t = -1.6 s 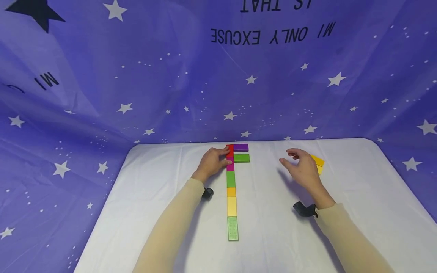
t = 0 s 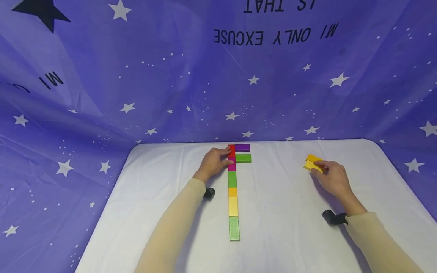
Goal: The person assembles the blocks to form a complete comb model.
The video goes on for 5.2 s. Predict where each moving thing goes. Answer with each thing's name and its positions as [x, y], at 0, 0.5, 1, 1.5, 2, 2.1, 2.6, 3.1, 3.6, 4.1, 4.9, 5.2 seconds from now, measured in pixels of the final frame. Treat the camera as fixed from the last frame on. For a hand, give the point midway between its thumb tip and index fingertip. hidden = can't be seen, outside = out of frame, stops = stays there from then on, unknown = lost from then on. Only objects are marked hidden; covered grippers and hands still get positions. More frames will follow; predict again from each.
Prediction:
light yellow block: [313, 167] [313, 170] [313, 170] [312, 169] [313, 168] [311, 167] [301, 164] [290, 163] [273, 165] [263, 166] [250, 167] [247, 167]
right hand: [315, 167] [315, 170] [319, 168] [315, 171] [313, 168] [312, 167] [302, 164] [290, 165] [274, 166] [264, 166] [250, 168] [246, 169]

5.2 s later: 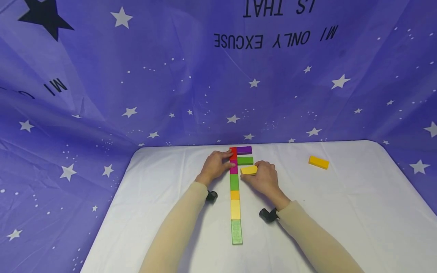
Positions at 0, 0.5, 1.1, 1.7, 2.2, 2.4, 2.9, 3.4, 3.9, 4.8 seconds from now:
right hand: [248, 172] [249, 170] [251, 171] [249, 172] [254, 168] [261, 164] [283, 155] [305, 152] [317, 154] [318, 161]

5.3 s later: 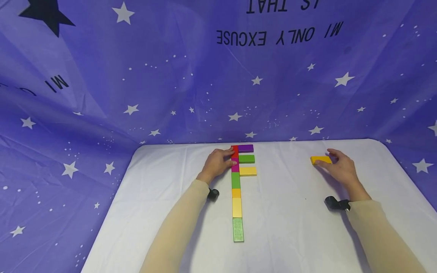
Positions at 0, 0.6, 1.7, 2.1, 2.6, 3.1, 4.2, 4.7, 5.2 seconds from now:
orange-yellow block: [321, 160] [321, 160] [317, 158] [310, 161] [296, 168] [282, 173] [257, 180] [253, 182] [253, 184]
right hand: [323, 156] [322, 160] [318, 158] [310, 161] [297, 168] [283, 173] [256, 181] stops

